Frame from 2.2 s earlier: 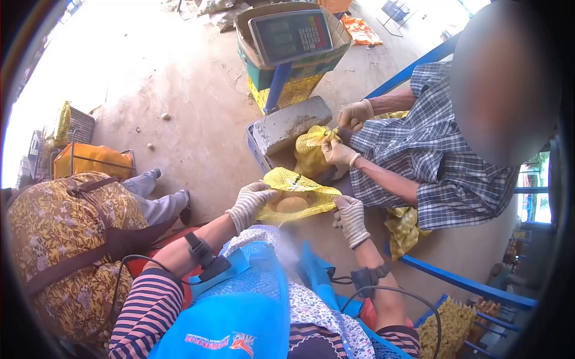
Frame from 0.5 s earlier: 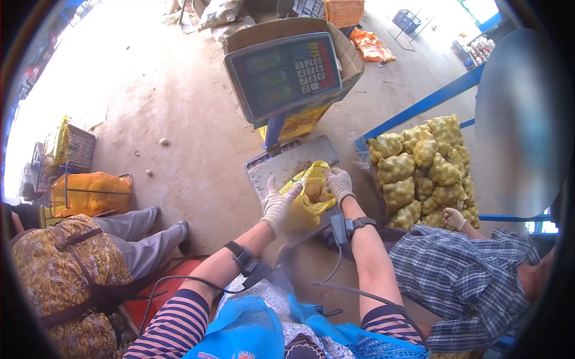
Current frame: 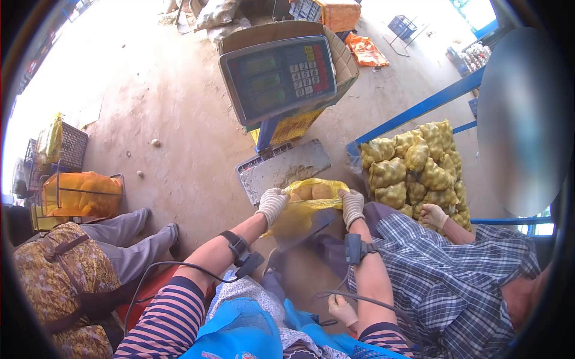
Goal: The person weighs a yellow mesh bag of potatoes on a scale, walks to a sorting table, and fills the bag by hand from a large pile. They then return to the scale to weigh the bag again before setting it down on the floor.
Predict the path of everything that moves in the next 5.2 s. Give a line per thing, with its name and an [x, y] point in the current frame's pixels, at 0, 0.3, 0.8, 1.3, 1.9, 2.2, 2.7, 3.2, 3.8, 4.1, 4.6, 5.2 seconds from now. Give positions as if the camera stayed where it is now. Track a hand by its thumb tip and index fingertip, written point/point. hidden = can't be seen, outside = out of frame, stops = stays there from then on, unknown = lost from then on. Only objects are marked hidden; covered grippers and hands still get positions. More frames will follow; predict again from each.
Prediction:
left hand: [287, 196]/[286, 197] [279, 198]/[279, 198] [250, 263]/[241, 252] outside outside outside outside outside outside unknown
right hand: [338, 188]/[337, 191] [322, 183]/[323, 186] [279, 253]/[280, 242] outside/[250, 358] outside outside outside outside unknown

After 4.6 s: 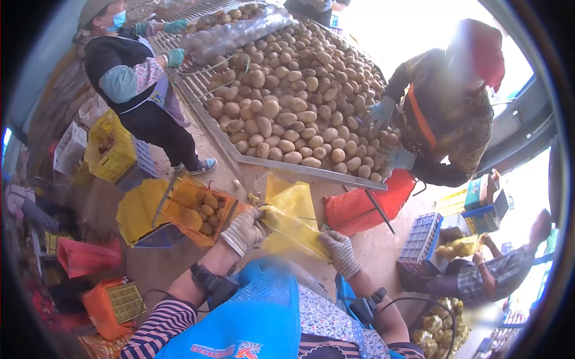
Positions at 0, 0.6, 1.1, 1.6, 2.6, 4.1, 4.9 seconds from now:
yellow mesh bag: [289, 220] [291, 190] [293, 136] [315, 158] [300, 126] [293, 121] [311, 111]
potato: hidden [330, 131] [338, 86] hidden hidden hidden hidden
pale blemished potato: hidden hidden hidden hidden hidden [303, 78] [340, 101]
left hand: [263, 209]/[270, 205] [272, 159]/[284, 170] [278, 110]/[285, 114] [291, 122]/[305, 126] [281, 100]/[296, 99] [283, 109]/[293, 113] [314, 94]/[310, 87]
right hand: [320, 237]/[316, 235] [331, 142]/[327, 132] [339, 88]/[329, 85] [288, 105]/[288, 105] [281, 83]/[282, 78] [310, 72]/[298, 82] [349, 99]/[326, 103]

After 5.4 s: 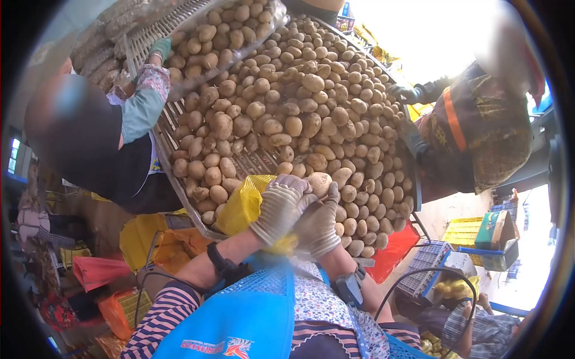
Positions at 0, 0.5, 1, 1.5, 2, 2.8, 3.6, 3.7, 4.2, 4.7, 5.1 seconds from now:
yellow mesh bag: [252, 208] [267, 217] [250, 206] [253, 205] [269, 190] [250, 185] [252, 200] [246, 197] [252, 182] [245, 175] [229, 173]
pale blemished potato: [318, 185] [351, 208] hidden hidden hidden hidden hidden hidden hidden hidden hidden
pair of potatoes: hidden hidden hidden hidden hidden hidden [269, 141] [257, 175] hidden hidden hidden
potato: hidden hidden hidden hidden hidden hidden hidden hidden [223, 85] [236, 125] hidden
left hand: [310, 202]/[307, 189] [299, 225]/[279, 186] [234, 155]/[251, 157] [237, 169]/[249, 171] [246, 156]/[269, 158] [222, 158]/[238, 156] [219, 160]/[242, 157] [210, 156]/[230, 152] [223, 146]/[242, 143] [212, 140]/[229, 137] [196, 144]/[214, 138]
right hand: [334, 183]/[301, 182] [353, 214]/[340, 203] [280, 226]/[284, 205] [272, 187]/[272, 183] [323, 134]/[329, 124] [220, 122]/[218, 102] [280, 135]/[265, 128] [267, 177]/[261, 162] [234, 91]/[226, 86] [234, 133]/[233, 118] [188, 99]/[189, 95]

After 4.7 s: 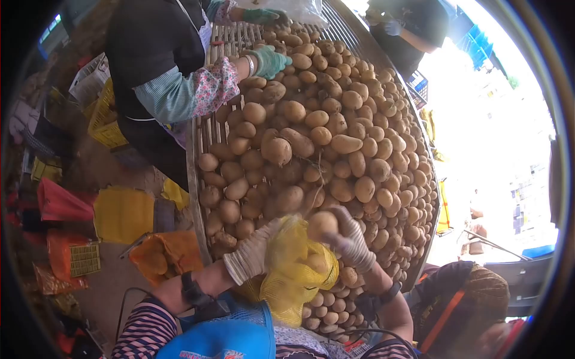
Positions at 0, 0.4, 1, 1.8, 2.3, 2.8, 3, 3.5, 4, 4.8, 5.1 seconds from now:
yellow mesh bag: [296, 267] [288, 268] [292, 275] [300, 289] stops
large round potato: hidden hidden hidden [272, 186] [351, 271] [353, 358] outside outside outside outside [360, 353]
left hand: [287, 225]/[303, 226] [275, 236]/[294, 230] [272, 234]/[295, 240] [272, 204]/[275, 168] [359, 282]/[352, 241] [351, 341]/[359, 336] [365, 357]/[370, 346] [351, 353]/[359, 347] outside outside/[365, 356] outside/[353, 337]
right hand: [318, 235]/[321, 211] [267, 130]/[269, 124] [316, 203]/[334, 174] [334, 273]/[339, 259] [333, 288]/[355, 250] outside/[370, 354] outside/[375, 354] outside outside outside/[348, 348] outside/[354, 347]

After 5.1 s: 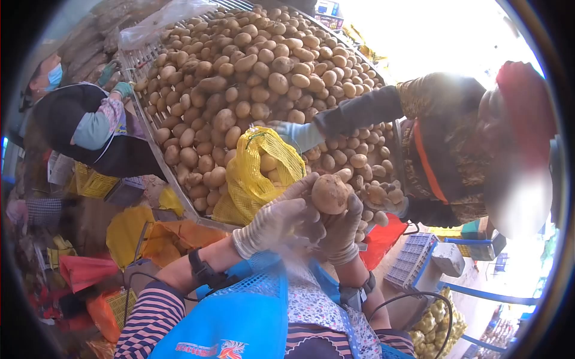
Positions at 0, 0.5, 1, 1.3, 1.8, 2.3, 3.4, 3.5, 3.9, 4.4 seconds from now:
yellow mesh bag: [261, 176] [261, 176] [261, 176] [261, 193] [250, 161] [258, 168] [265, 153] [262, 153] [267, 146] [267, 160]
large round potato: [330, 194] [268, 166] [312, 172] [267, 170] hidden hidden hidden hidden hidden hidden
potato: hidden hidden hidden hidden [275, 79] [269, 124] hidden hidden hidden hidden
potato: hidden hidden hidden hidden hidden hidden hidden hidden [313, 105] [281, 130]
left hand: [302, 202]/[317, 184] [241, 150]/[286, 160] [250, 157]/[229, 148] [252, 153]/[260, 154] [233, 125]/[249, 125] [240, 124]/[257, 123] [244, 113]/[262, 114] [238, 115]/[255, 115] [240, 115]/[256, 115] [244, 117]/[262, 116]
right hand: [357, 193]/[317, 189] [329, 171]/[311, 178] [310, 184]/[308, 155] [264, 170]/[269, 152] [273, 83]/[282, 73] [268, 126]/[269, 118] [293, 111]/[290, 106] [297, 75]/[303, 67] [305, 102]/[311, 88] [291, 104]/[289, 103]

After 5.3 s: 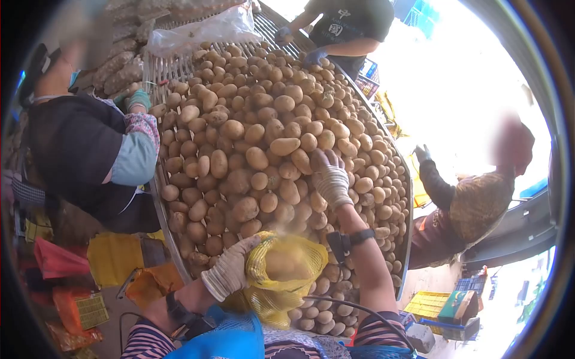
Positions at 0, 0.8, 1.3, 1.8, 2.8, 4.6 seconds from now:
yellow mesh bag: [282, 276] [285, 286] [281, 256] [276, 262] [272, 269] [290, 240]
rough potato: hidden hidden hidden [289, 134] [291, 149] hidden
left hand: [259, 238]/[278, 239] [262, 251]/[285, 252] [261, 219]/[279, 220] [258, 230]/[275, 234] [256, 238]/[269, 237] [272, 207]/[289, 214]
right hand: [317, 173]/[318, 153] [327, 248]/[323, 247] [303, 210]/[302, 192] [278, 150]/[284, 135] [291, 166]/[294, 132] [333, 142]/[337, 120]

